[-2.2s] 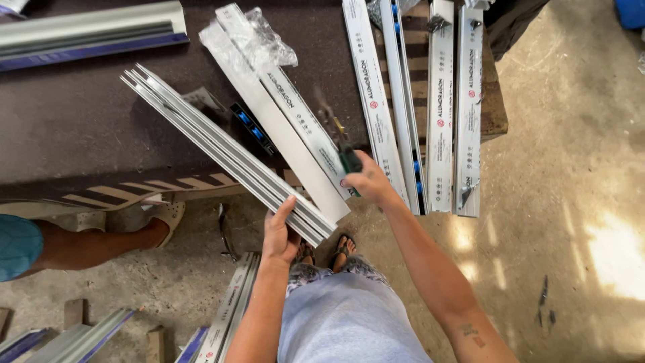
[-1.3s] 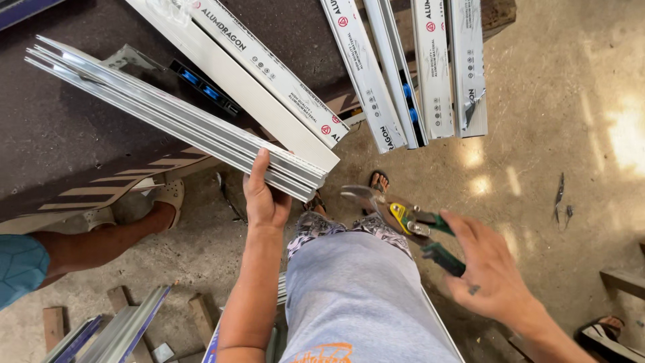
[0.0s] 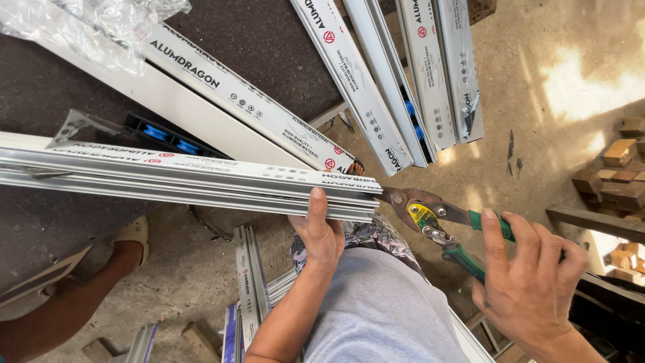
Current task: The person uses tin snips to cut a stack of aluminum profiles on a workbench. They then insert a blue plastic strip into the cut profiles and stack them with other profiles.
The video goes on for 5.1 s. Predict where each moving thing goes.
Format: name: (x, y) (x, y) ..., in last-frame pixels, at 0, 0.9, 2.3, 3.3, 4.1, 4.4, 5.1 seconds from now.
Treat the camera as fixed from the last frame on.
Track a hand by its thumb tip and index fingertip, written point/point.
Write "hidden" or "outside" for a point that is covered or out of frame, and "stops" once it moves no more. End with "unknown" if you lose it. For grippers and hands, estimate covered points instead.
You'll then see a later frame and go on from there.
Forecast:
green-handled tin snips: (441, 226) (449, 203) (394, 304) (369, 321) (374, 333) stops
bundle of grooved aluminum profiles: (181, 179) (186, 199) (162, 267) (175, 250) (189, 236) (191, 238) (181, 247)
left hand: (317, 193)/(306, 172) (321, 191)/(308, 169) (240, 271)/(236, 249) (231, 268)/(220, 238) (255, 259)/(231, 227) (253, 262)/(227, 227) (231, 263)/(213, 223)
right hand: (484, 269)/(492, 217) (503, 245)/(511, 200) (467, 310)/(412, 344) (441, 338)/(382, 354) (435, 346)/outside (443, 351)/outside (464, 362)/outside

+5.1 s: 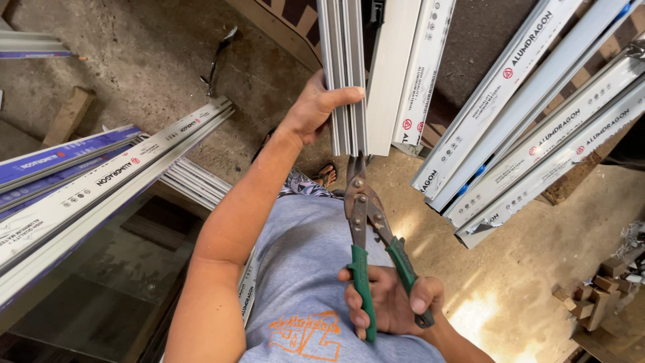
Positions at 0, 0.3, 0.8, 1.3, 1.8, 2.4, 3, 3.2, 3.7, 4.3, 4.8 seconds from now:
green-handled tin snips: (374, 236) (376, 229) (373, 231) (380, 244) (376, 232) (370, 227) (368, 225) (365, 226) (357, 229) stops
left hand: (362, 96)/(355, 73) (358, 96)/(352, 74) (356, 95)/(349, 74) (367, 85)/(356, 67) (371, 88)/(358, 71) (368, 99)/(360, 77) (363, 112)/(354, 84) (361, 114)/(352, 88) (356, 113)/(353, 94) (359, 114)/(351, 94) (362, 116)/(347, 94)
right hand: (424, 307)/(344, 277) (425, 291)/(351, 267) (411, 294)/(357, 272) (432, 320)/(348, 289) (427, 297)/(349, 273) (416, 279)/(342, 260) (418, 275)/(342, 261) (412, 272)/(338, 258) (396, 274)/(332, 259) (397, 260)/(339, 266) (397, 272)/(347, 262)

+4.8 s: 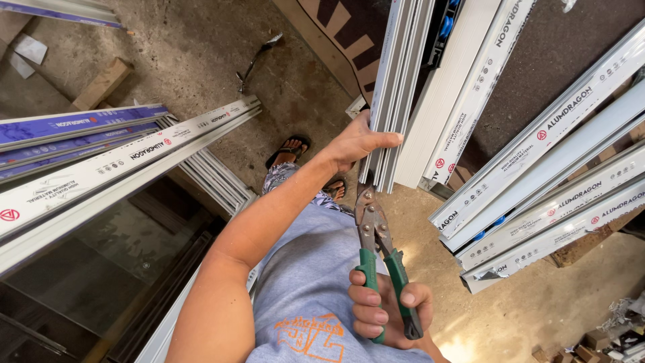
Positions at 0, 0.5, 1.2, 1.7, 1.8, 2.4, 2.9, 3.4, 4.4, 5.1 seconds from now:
green-handled tin snips: (378, 249) (380, 247) (377, 249) (385, 248) (385, 248) (380, 249) (427, 251) (496, 132) outside outside
bundle of grooved aluminum profiles: (399, 75) (400, 74) (400, 72) (399, 74) (399, 72) (401, 69) (400, 65) (404, 53) (555, 54) (568, 93)
left hand: (398, 140)/(384, 116) (400, 137)/(386, 112) (407, 131)/(390, 108) (404, 128)/(392, 104) (403, 128)/(390, 104) (407, 121)/(394, 104) (408, 113)/(403, 101) (410, 108)/(405, 102) (440, 159)/(486, 56) (454, 177)/(525, 160)
right hand: (410, 299)/(361, 279) (406, 301)/(358, 275) (410, 312)/(340, 275) (419, 308)/(350, 276) (416, 305)/(352, 276) (411, 318)/(346, 280) (434, 332)/(375, 267) (449, 171)/(503, 146) (481, 208)/(544, 136) (496, 217)/(572, 158)

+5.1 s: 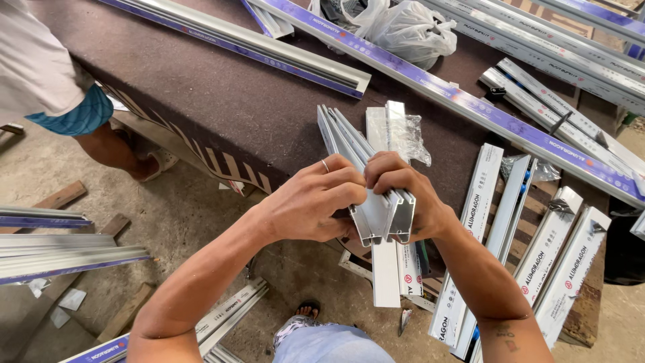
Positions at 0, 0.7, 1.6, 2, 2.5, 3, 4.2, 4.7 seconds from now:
bundle of grooved aluminum profiles: (361, 169) (356, 160) (363, 163) (360, 164) (352, 205) (336, 179) (358, 192) (348, 204)
left hand: (350, 229)/(358, 202) (376, 233)/(382, 174) (367, 227)/(378, 186) (375, 243)/(386, 188) (378, 305)/(397, 295) (258, 146)/(319, 106) (363, 248)/(377, 204) (352, 259)/(359, 225)
right hand: (377, 241)/(377, 193) (364, 227)/(387, 167) (381, 222)/(397, 187) (380, 223)/(395, 177) (359, 204)/(334, 207) (374, 272)/(337, 246) (371, 260)/(400, 202) (364, 275)/(369, 239)

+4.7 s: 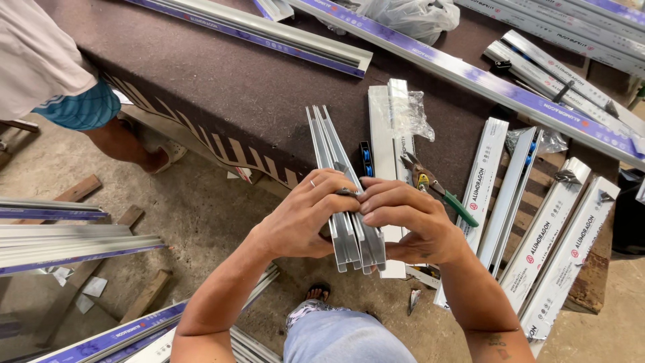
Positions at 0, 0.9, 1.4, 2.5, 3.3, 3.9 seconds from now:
green-handled tin snips: (433, 188) (433, 188) (433, 188) (428, 176) (440, 341) (422, 316)
bundle of grooved aluminum profiles: (344, 187) (343, 184) (351, 179) (353, 155) (351, 150) (337, 167)
left hand: (352, 242)/(356, 207) (353, 239)/(348, 196) (361, 233)/(349, 195) (373, 199)/(376, 194) (379, 218)/(380, 216) (367, 229)/(365, 229)
right hand: (363, 256)/(365, 221) (365, 266)/(362, 214) (367, 261)/(367, 212) (426, 204)/(450, 170) outside/(452, 360) outside/(403, 358)

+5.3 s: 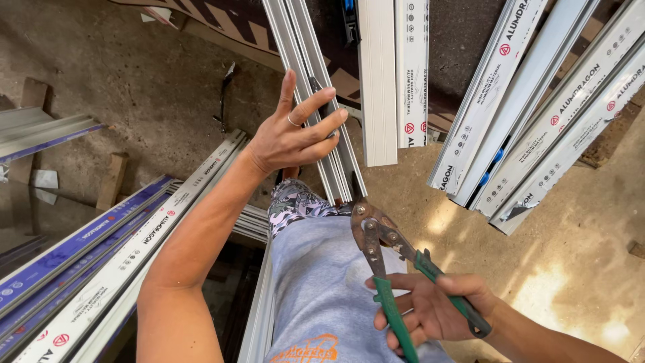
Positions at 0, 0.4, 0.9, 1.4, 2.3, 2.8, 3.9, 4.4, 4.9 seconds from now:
green-handled tin snips: (396, 262) (368, 261) (370, 256) (365, 256) (357, 261) (360, 261) (368, 263) (378, 287) (372, 273)
bundle of grooved aluminum profiles: (310, 81) (297, 72) (299, 71) (293, 64) (294, 65) (297, 70) (299, 60) (311, 56) (310, 58)
left hand: (339, 130)/(335, 135) (321, 119)/(317, 118) (322, 117)/(318, 117) (319, 113)/(314, 115) (319, 115)/(314, 116) (319, 113)/(315, 115) (319, 99)/(317, 102) (327, 91)/(327, 94) (336, 103)/(331, 100)
right hand: (443, 274)/(367, 287) (412, 276)/(346, 299) (430, 291)/(350, 292) (418, 298)/(353, 302) (414, 311)/(338, 297) (419, 296)/(339, 307) (422, 306)/(358, 301) (454, 356)/(355, 337) (436, 321)/(347, 312)

